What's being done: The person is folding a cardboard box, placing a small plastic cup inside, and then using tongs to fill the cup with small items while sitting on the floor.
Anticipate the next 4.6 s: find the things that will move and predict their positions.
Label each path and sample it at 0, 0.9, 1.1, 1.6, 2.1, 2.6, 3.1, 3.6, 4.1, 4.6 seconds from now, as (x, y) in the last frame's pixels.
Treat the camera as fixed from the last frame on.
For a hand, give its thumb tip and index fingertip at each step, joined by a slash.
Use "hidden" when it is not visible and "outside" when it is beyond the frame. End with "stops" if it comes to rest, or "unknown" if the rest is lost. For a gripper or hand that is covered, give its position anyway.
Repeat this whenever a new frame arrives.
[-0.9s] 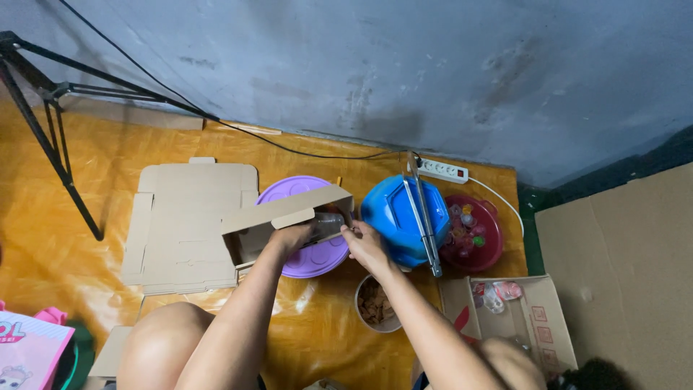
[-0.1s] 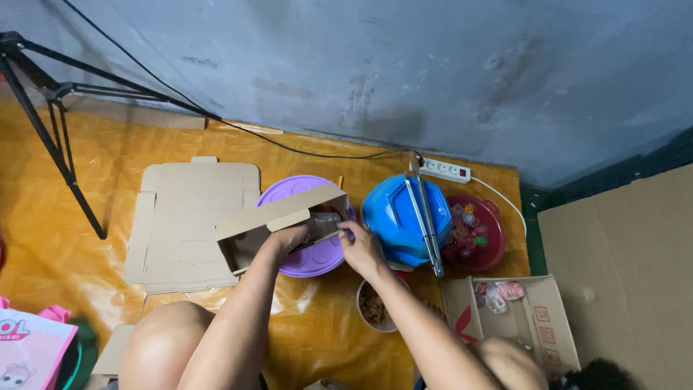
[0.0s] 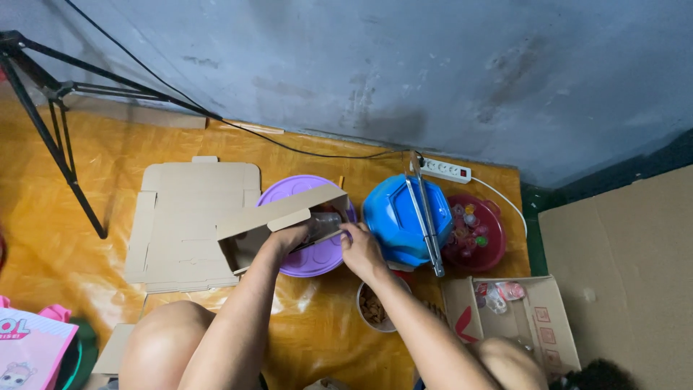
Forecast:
left hand: (299, 242)/(294, 236) (311, 230)/(303, 222) (313, 228)/(304, 222) (313, 229)/(305, 234) (314, 226)/(303, 234) (316, 226)/(304, 229) (319, 225)/(301, 235) (332, 259)/(312, 229) (339, 276)/(341, 249) (283, 319)/(282, 282)
right hand: (344, 238)/(339, 230) (342, 240)/(344, 232) (342, 241)/(344, 233) (344, 241)/(348, 234) (344, 242)/(348, 235) (342, 243)/(347, 234) (358, 247)/(361, 242) (423, 225)/(456, 215) (440, 217)/(466, 215) (650, 369)/(645, 359)

